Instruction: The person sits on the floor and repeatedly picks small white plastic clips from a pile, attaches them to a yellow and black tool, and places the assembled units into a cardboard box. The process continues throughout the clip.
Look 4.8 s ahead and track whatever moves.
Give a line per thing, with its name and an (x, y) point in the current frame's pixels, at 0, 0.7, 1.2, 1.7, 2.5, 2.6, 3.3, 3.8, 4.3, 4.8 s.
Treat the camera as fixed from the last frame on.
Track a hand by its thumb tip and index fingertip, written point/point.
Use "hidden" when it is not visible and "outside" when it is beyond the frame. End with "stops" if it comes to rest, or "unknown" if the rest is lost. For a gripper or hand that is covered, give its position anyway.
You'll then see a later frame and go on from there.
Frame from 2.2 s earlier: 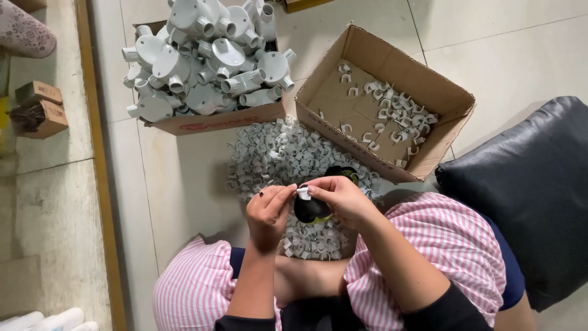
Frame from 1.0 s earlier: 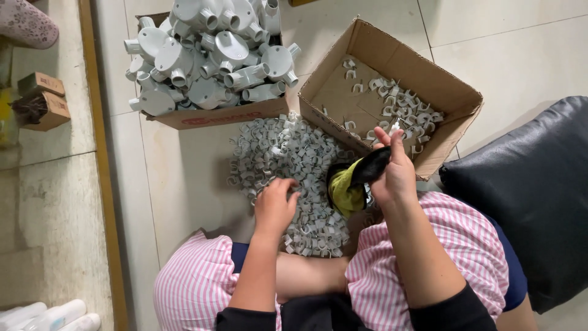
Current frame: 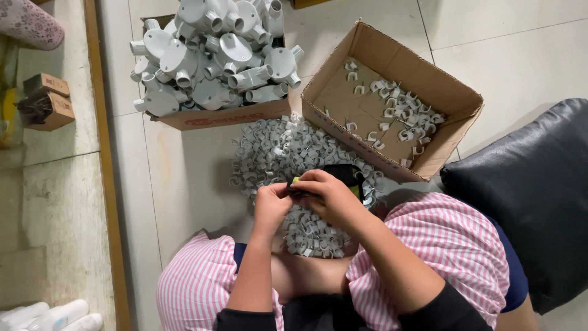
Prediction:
yellow and black cloth: (342, 181) (331, 197) (340, 179) (337, 194) (327, 191) (337, 185) (336, 179) (343, 177) (329, 187) (340, 191)
small white plastic clip: hidden (314, 195) (308, 189) (301, 182) (295, 178) (289, 176) (308, 190) (315, 191) (304, 185) (326, 163)
left hand: (298, 187)/(300, 185) (312, 198)/(312, 197) (291, 183)/(297, 191) (292, 184)/(293, 192) (283, 180)/(290, 190) (274, 178)/(282, 187) (298, 187)/(302, 196) (308, 187)/(308, 196) (288, 179)/(299, 190) (297, 179)/(308, 176)
right hand: (304, 199)/(294, 186) (325, 198)/(323, 187) (306, 187)/(299, 178) (340, 175)/(337, 166) (321, 168)/(318, 158) (337, 159)/(330, 149) (309, 197)/(305, 185) (320, 195)/(317, 183) (306, 194)/(300, 171) (325, 162)/(325, 159)

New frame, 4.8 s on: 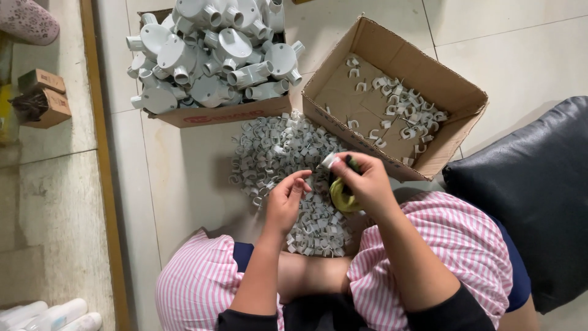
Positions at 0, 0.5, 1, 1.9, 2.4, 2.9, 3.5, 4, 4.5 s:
yellow and black cloth: (343, 190) (348, 186) (327, 189) (332, 180) (328, 186) (336, 196) (335, 191) stops
small white plastic clip: (329, 161) (365, 123) stops
small white plastic clip: hidden hidden (311, 185) (304, 184) (305, 178) (312, 202) (302, 187) (318, 192) (308, 181)
left hand: (300, 177)/(310, 174) (303, 202)/(303, 201) (305, 188)/(305, 183) (300, 184)/(299, 180) (299, 178)/(297, 173) (306, 199)/(306, 195) (301, 187)/(302, 177) (315, 194)/(321, 198) (304, 185)/(311, 197)
right hand: (328, 161)/(329, 158) (361, 148)/(366, 147) (322, 179)/(322, 168) (315, 183)/(312, 172) (311, 184)/(310, 173) (312, 211)/(314, 205) (320, 198)/(316, 180) (320, 192)/(316, 186) (328, 175)/(324, 165)

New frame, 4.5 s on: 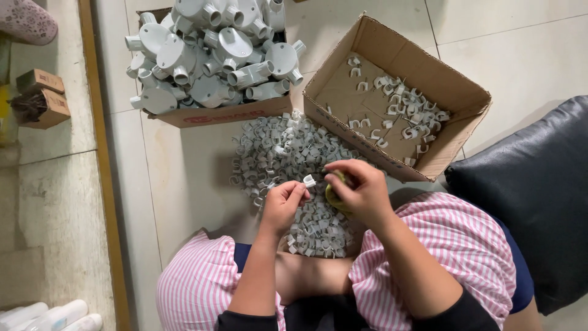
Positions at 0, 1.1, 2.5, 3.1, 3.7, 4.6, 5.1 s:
yellow and black cloth: (337, 190) (328, 189) (343, 176) (328, 184) (331, 185) (347, 173) (347, 166)
small white plastic clip: (309, 181) (309, 176) (305, 175) (301, 176) (304, 179) (296, 173) (292, 171)
left hand: (304, 185)/(311, 198) (313, 186)/(312, 194) (301, 178)/(301, 176) (300, 178)/(300, 178) (299, 178)/(301, 177) (300, 180)/(310, 174) (279, 170)/(293, 164)
right hand: (328, 175)/(325, 165) (310, 177)/(308, 173) (308, 191)/(310, 180) (309, 178)/(309, 181) (317, 180)/(316, 173) (307, 181)/(299, 176) (301, 179)/(300, 167)

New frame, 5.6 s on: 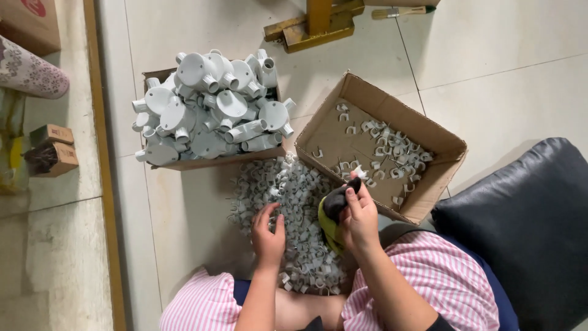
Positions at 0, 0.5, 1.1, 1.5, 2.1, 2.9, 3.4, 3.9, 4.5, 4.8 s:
yellow and black cloth: (334, 211) (327, 246) (339, 250) (341, 257) (322, 254) (337, 235) (339, 235) (352, 225) (338, 234) (323, 229)
small white plastic clip: hidden hidden hidden hidden (307, 250) (310, 246) (314, 244) (397, 189) hidden hidden
left hand: (279, 215)/(278, 206) (294, 238)/(295, 220) (307, 247)/(308, 235) (307, 267)/(304, 245) (305, 255)/(307, 238) (308, 253)/(308, 245) (307, 249)/(309, 251) (300, 255)/(291, 241) (298, 244)/(295, 238) (302, 242)/(300, 232)
right hand: (349, 190)/(353, 174) (338, 225)/(328, 217) (315, 258)/(315, 251) (312, 269)/(302, 251) (322, 247)/(324, 233) (312, 247)/(311, 237) (316, 240)/(324, 257) (401, 199)/(382, 200) (343, 219)/(343, 202) (323, 238)/(326, 210)

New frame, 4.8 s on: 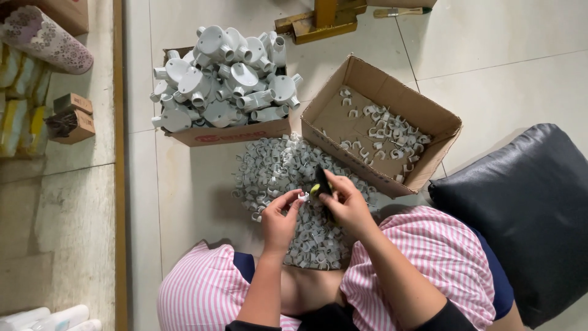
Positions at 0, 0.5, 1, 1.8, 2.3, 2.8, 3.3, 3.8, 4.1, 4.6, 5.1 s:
yellow and black cloth: (322, 188) (329, 193) (334, 190) (329, 191) (339, 194) (335, 196) (330, 195) (332, 194) (335, 195) (328, 208) (325, 213)
small white plastic clip: (303, 197) hidden hidden (296, 195) (301, 201) (301, 200) (291, 203) (294, 204) (296, 204) (300, 205) (321, 192)
left hand: (301, 200)/(300, 190) (305, 201)/(305, 193) (301, 203)/(300, 199) (295, 198)/(297, 185) (294, 207)/(296, 194) (300, 207)/(297, 197) (280, 199)/(293, 195) (287, 193)/(296, 191) (289, 198)/(296, 195) (294, 195)/(306, 197) (287, 194)/(301, 183)
right hand: (322, 197)/(325, 169) (307, 208)/(310, 201) (312, 209)/(306, 206) (309, 207)/(298, 196) (309, 215)/(301, 204) (308, 215)/(299, 204) (307, 213)/(288, 207) (303, 211)/(292, 201) (302, 209)/(296, 195) (309, 207)/(301, 203) (320, 196)/(312, 192)

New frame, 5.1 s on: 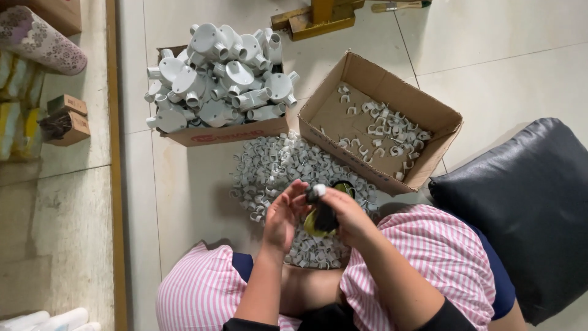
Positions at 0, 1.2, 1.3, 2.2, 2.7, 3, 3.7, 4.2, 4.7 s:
yellow and black cloth: (323, 211) (340, 193) (340, 193) (334, 192) (334, 191) (336, 192) (331, 194) (330, 191) (324, 195)
small white plastic clip: hidden hidden hidden hidden hidden (294, 193) (304, 197) (305, 197) (296, 194)
left hand: (284, 193)/(298, 182) (298, 203)/(295, 188) (300, 207)/(297, 190) (302, 198)/(297, 188) (299, 208)/(285, 185) (289, 209)/(259, 182) (298, 200)/(258, 180) (306, 197)/(304, 191) (294, 192)/(296, 191)
right hand: (318, 195)/(310, 190) (313, 211)/(305, 196) (313, 208)/(304, 193) (313, 203)/(302, 194) (306, 207)/(302, 193) (309, 211)/(303, 208) (301, 203)/(305, 199) (311, 204)/(314, 192) (298, 210)/(303, 193)

